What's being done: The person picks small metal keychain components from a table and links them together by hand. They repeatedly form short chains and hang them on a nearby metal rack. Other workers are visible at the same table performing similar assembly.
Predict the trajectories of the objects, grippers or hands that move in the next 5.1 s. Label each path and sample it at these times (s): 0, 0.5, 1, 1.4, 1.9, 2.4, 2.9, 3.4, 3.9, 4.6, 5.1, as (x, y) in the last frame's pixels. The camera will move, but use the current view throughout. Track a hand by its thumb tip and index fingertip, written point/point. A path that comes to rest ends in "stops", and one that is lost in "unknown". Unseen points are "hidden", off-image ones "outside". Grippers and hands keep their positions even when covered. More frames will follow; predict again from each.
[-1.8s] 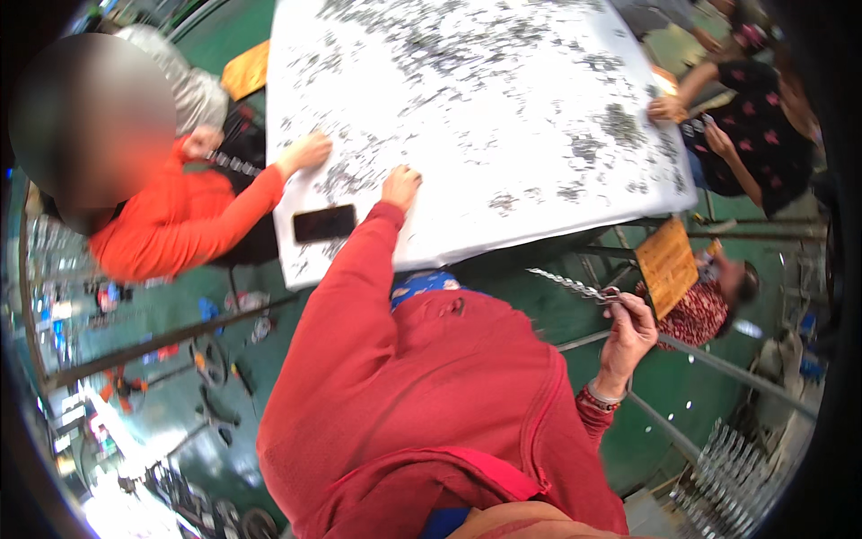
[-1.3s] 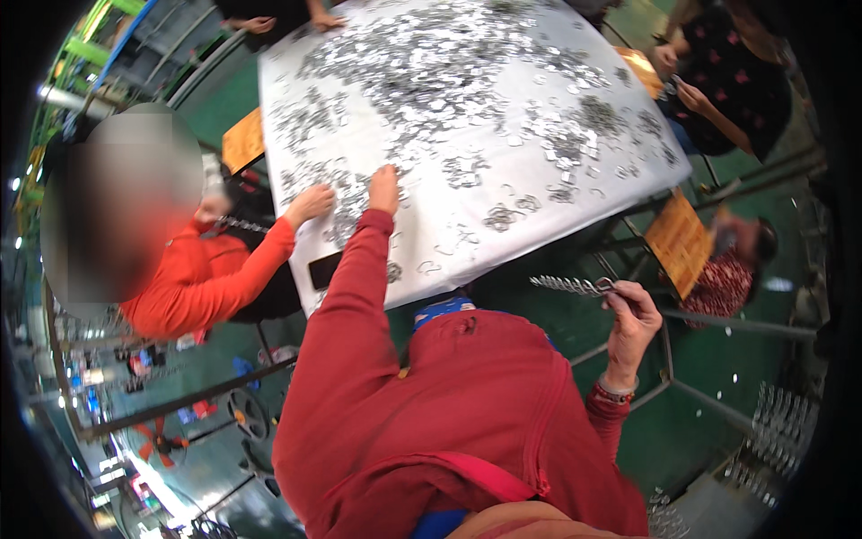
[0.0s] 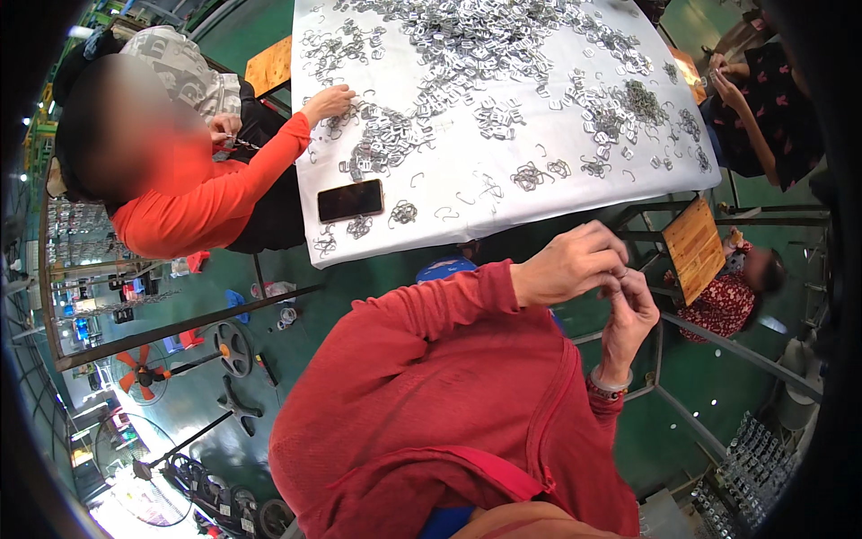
chain of linked metal buckles: hidden (520, 227) (488, 240) (590, 234) (612, 240) (558, 231) (568, 224) (588, 251) (662, 272) (651, 275) (512, 238)
small silver metal buckle: hidden hidden (525, 135) (600, 227) (617, 228) hidden hidden hidden hidden hidden hidden
left hand: (609, 289)/(612, 275) (564, 295)/(562, 287) (558, 283)/(558, 277) (587, 258)/(585, 252) (607, 257)/(601, 246) (480, 172)/(478, 171) (435, 154)/(434, 155) (414, 139)/(413, 140) (657, 275)/(666, 265) (630, 282)/(642, 276) (550, 300)/(564, 295)
right hand: (610, 286)/(616, 279) (522, 150)/(522, 142) (514, 144)/(521, 131) (604, 232)/(603, 214) (620, 243)/(624, 230) (608, 249)/(614, 240) (622, 241)/(628, 229) (634, 266)/(640, 257) (655, 278)/(662, 265) (673, 259)/(671, 250) (495, 142)/(504, 127)

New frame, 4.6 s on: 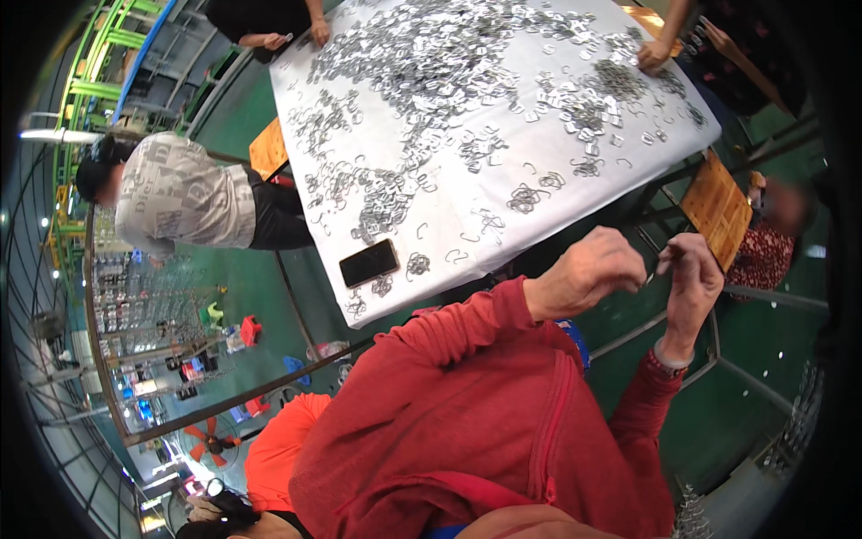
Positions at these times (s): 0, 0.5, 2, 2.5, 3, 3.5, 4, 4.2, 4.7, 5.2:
chain of linked metal buckles: (651, 274) (512, 269) (613, 262) (614, 239) (668, 242) (584, 241) (536, 282) (564, 282) (657, 280) (689, 271)
small silver metal buckle: hidden hidden hidden hidden hidden hidden (495, 147) (538, 162) (662, 273) (707, 277)
left hand: (628, 287)/(636, 280) (559, 320)/(570, 313) (543, 181)/(548, 171) (567, 161)/(566, 159) (660, 246)/(665, 236) (629, 293)/(630, 284) (606, 318)/(608, 311) (614, 314)/(617, 307) (649, 293)/(650, 286) (686, 282)/(696, 260)
right hand: (674, 246)/(669, 238) (488, 170)/(492, 153) (642, 289)/(648, 279) (653, 257)/(656, 250) (670, 248)/(673, 232) (622, 180)/(610, 166) (502, 164)/(496, 160) (541, 162)/(534, 158) (668, 279)/(671, 266) (707, 292)/(714, 284)

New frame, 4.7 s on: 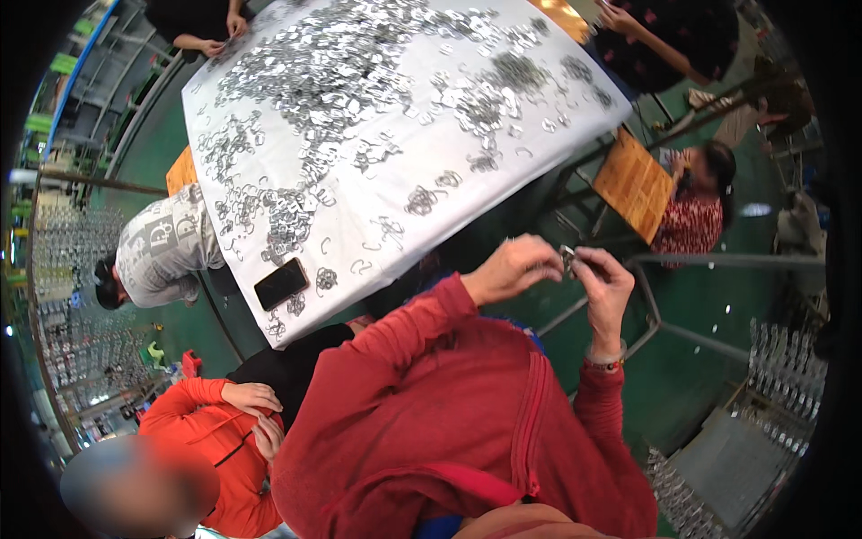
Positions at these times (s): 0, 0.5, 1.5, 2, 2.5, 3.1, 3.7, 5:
chain of linked metal buckles: (563, 264) (598, 250) (677, 247) (685, 355) (649, 483) outside outside outside
small silver metal buckle: (568, 256) (620, 254) hidden hidden hidden hidden hidden hidden
left hand: (556, 278)/(557, 271) (597, 262)/(606, 239) (681, 178)/(682, 180) (722, 336)/(727, 335) (693, 468)/(697, 469) (652, 461)/(656, 461) (598, 445)/(601, 450) (598, 449)/(604, 451)
right hand: (576, 262)/(578, 248) (622, 268)/(629, 259) (703, 281)/(708, 273) (710, 350)/(718, 347) (666, 486)/(672, 490) outside unknown

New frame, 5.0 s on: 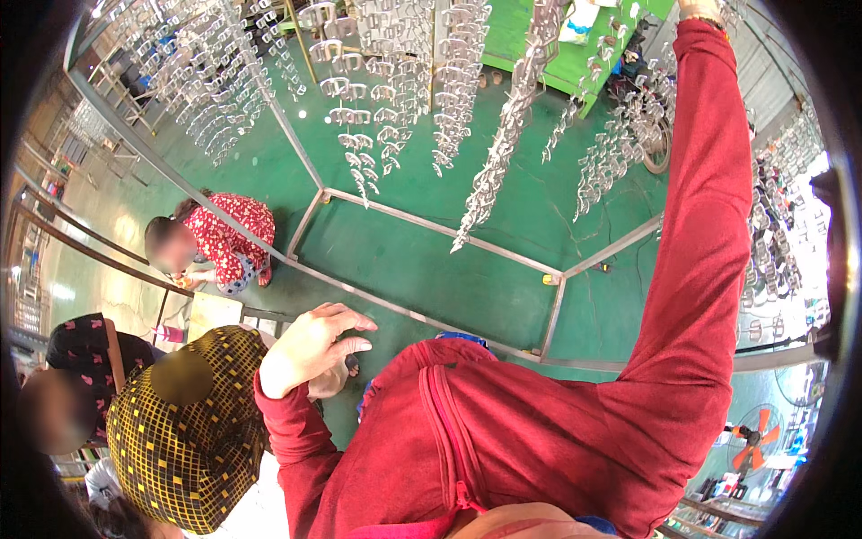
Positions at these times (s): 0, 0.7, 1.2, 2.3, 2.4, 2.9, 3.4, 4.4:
left hand: (367, 350)/(368, 331) (389, 349)/(387, 329) (391, 372)/(388, 357) (421, 354)/(413, 342) (446, 372)/(449, 364) (472, 411)/(472, 408) (461, 404)/(470, 395) (509, 424)/(511, 419)

